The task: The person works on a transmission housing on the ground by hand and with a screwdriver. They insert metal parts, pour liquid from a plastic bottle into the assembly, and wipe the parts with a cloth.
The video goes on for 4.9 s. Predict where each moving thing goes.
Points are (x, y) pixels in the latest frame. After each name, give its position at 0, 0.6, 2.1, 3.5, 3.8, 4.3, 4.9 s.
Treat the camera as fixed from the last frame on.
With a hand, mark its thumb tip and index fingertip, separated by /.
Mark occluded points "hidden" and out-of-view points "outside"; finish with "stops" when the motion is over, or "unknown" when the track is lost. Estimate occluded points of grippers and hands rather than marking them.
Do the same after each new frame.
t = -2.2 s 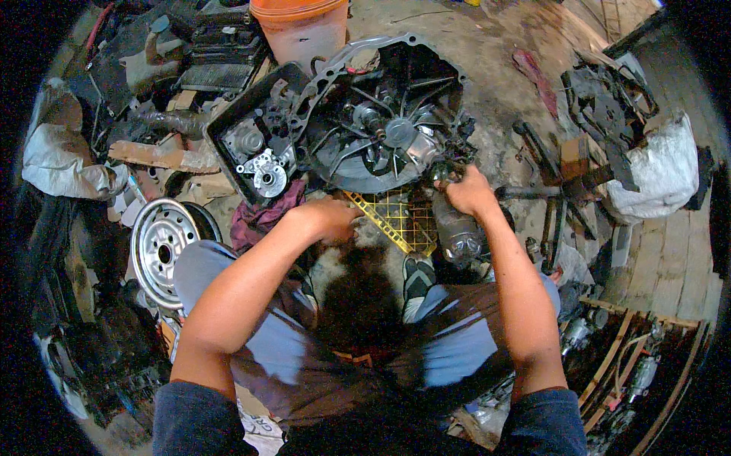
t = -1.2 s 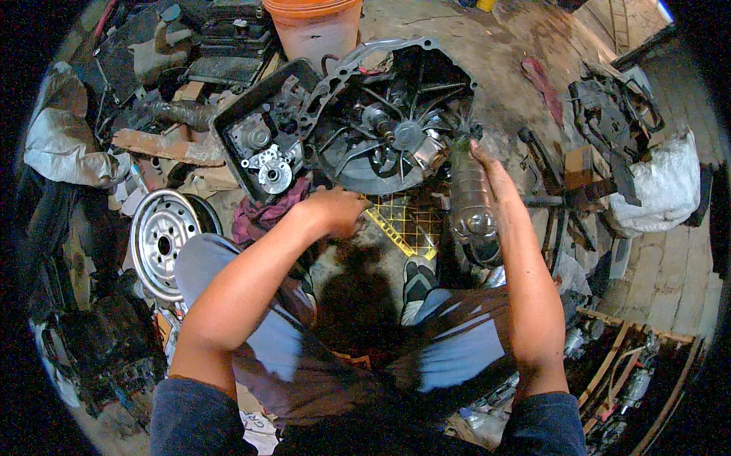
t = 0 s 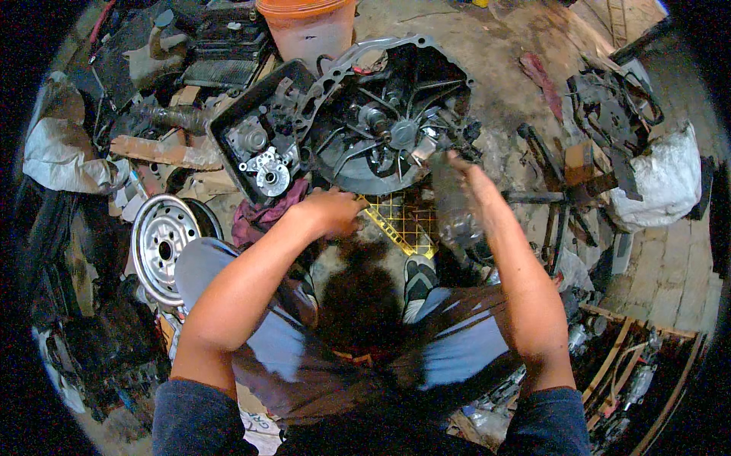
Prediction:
clear plastic bottle: (456, 205) (440, 212) (440, 212) (398, 243) (403, 246) (457, 223) (486, 257)
left hand: (352, 227)/(362, 206) (339, 229)/(357, 208) (356, 231)/(364, 208) (331, 258)/(341, 230) (340, 260)/(350, 232) (354, 253)/(360, 225) (383, 276)/(387, 254)
right hand: (447, 150)/(434, 170) (422, 153)/(419, 177) (427, 161)/(427, 179) (379, 199)/(402, 196) (380, 201)/(405, 200) (436, 209)/(457, 204) (471, 249)/(492, 240)

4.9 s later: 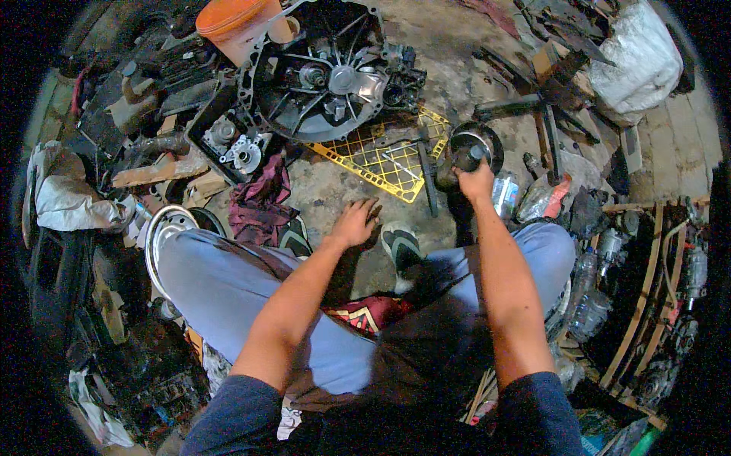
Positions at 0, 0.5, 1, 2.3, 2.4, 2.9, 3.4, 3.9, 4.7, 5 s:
clear plastic bottle: (467, 165) (463, 192) (445, 223) hidden hidden hidden hidden hidden hidden hidden
small dark-handled cleaning brush: (396, 147) (396, 147) (396, 147) (396, 147) (391, 157) (362, 97) (360, 96) (364, 98) (340, 109) (337, 110)
left hand: (375, 220)/(373, 198) (375, 215)/(375, 191) (311, 181)/(311, 143) (307, 160)/(319, 140) (298, 150)/(308, 132) (291, 123)/(297, 100) (289, 117)/(294, 100) (257, 92)/(255, 75) (252, 63)/(239, 54) (250, 66)/(238, 58)
right hand: (455, 167)/(476, 154) (453, 189)/(485, 168) (482, 82)/(498, 58) (414, 178)/(413, 168) (414, 178)/(410, 164) (387, 121)/(382, 107) (385, 125)/(382, 117) (382, 129)/(379, 118) (346, 122)/(342, 112) (343, 131)/(340, 115)

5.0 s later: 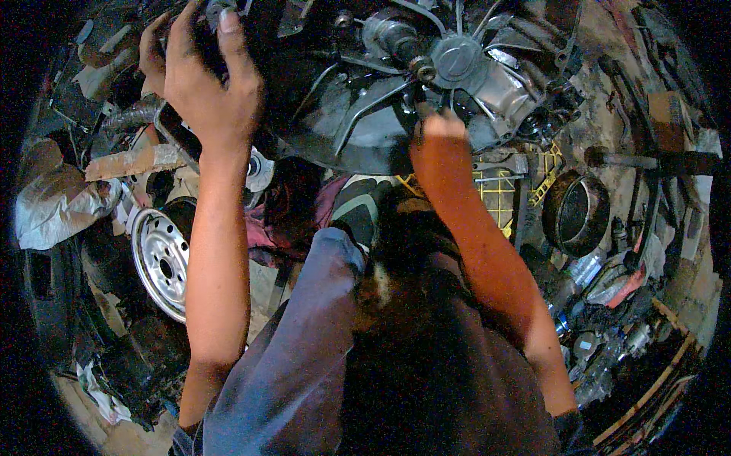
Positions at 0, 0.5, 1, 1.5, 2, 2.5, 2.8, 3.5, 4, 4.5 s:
small dark-handled cleaning brush: (424, 111) (422, 116) (420, 115) (421, 113) (385, 102) (390, 122) (395, 107) (415, 98) (377, 88) (356, 84)
left hand: (235, 10)/outside (235, 16)/outside (231, 19)/outside (231, 16)/outside (233, 30)/outside (246, 40)/(221, 3) (255, 47)/(237, 4) (254, 38)/outside (256, 46)/outside (226, 38)/outside
right hand: (420, 140)/(421, 111) (429, 142)/(428, 137) (427, 135)/(426, 126) (434, 142)/(430, 117) (421, 132)/(422, 109) (414, 151)/(421, 140) (432, 131)/(439, 133) (445, 127)/(436, 82) (414, 116)/(406, 91) (386, 111)/(380, 83)

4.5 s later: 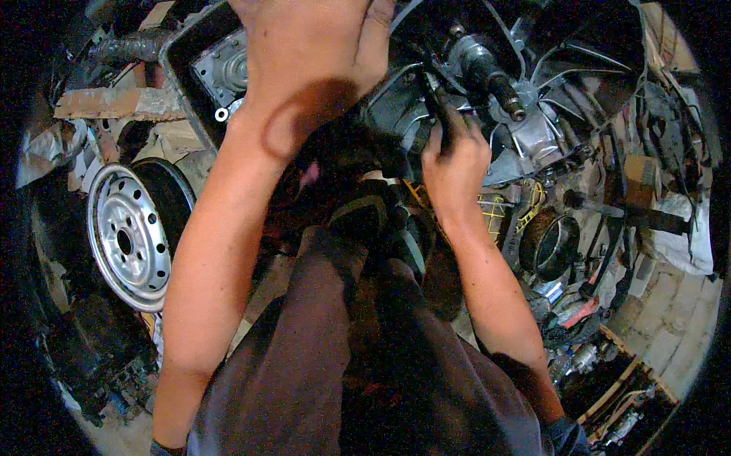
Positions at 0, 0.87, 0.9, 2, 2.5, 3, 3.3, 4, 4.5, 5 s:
small dark-handled cleaning brush: (434, 91) (435, 100) (439, 96) (420, 93) (418, 78) (417, 85) (421, 77) (418, 80) (412, 88) (419, 81)
left hand: outside outside outside (346, 7)/outside (346, 9)/outside (346, 14)/outside (343, 13)/outside (347, 13)/outside (351, 11)/outside (345, 9)/outside
right hand: (441, 124)/(443, 96) (447, 122)/(448, 99) (448, 122)/(449, 98) (422, 114)/(424, 102) (425, 95)/(431, 84) (423, 106)/(429, 88) (421, 102)/(430, 82) (406, 132)/(419, 86) (413, 116)/(411, 97) (422, 115)/(426, 90)

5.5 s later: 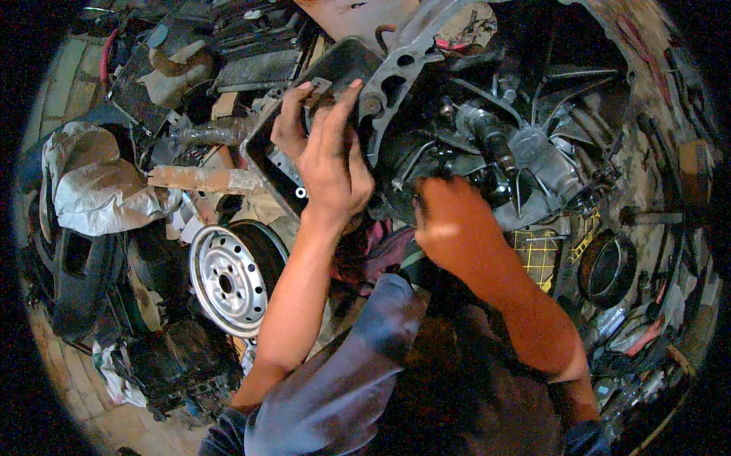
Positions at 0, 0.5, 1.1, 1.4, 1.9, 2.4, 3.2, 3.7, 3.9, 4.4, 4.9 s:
small dark-handled cleaning brush: (411, 189) (402, 179) (396, 178) (404, 178) (435, 151) (449, 168) (444, 177) (440, 184) (439, 167) (435, 184) (439, 196)
left hand: (352, 131)/(359, 81) (360, 131)/(353, 81) (357, 156)/(347, 82) (358, 152)/(348, 81) (357, 138)/(354, 82) (385, 136)/(378, 81) (399, 146)/(391, 80) (390, 145)/(381, 81) (390, 142)/(380, 81) stops
right hand: (421, 211)/(422, 189) (405, 208)/(416, 187) (402, 191)/(407, 176) (418, 186)/(426, 170) (437, 183)/(441, 161) (451, 189)/(460, 167) (449, 207)/(440, 178) (449, 210)/(455, 197) (444, 205)/(454, 196) (436, 205)/(445, 206) (447, 210)/(455, 200)

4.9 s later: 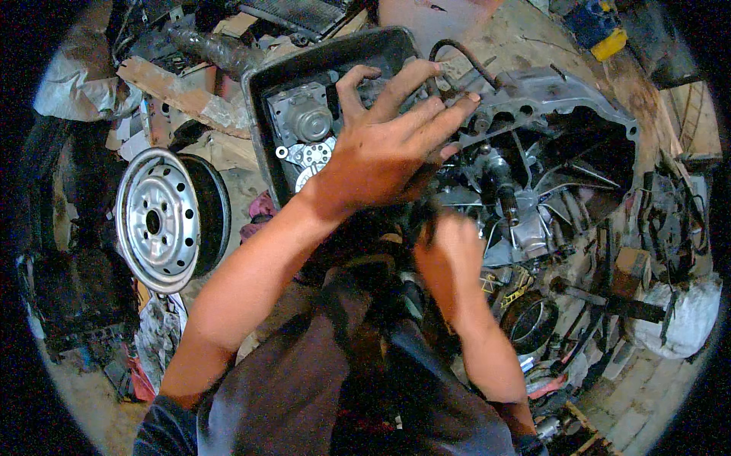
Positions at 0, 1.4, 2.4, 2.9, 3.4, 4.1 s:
small dark-handled cleaning brush: (428, 213) (431, 175) (438, 192) (414, 180) (413, 178) (459, 165)
left hand: (437, 149)/(475, 101) (405, 123)/(444, 91) stops
right hand: (431, 229)/(442, 223) (414, 203)/(420, 187) (427, 225)/(450, 204) (408, 195)/(417, 186) (417, 189)/(419, 181) (437, 197)/(450, 177)

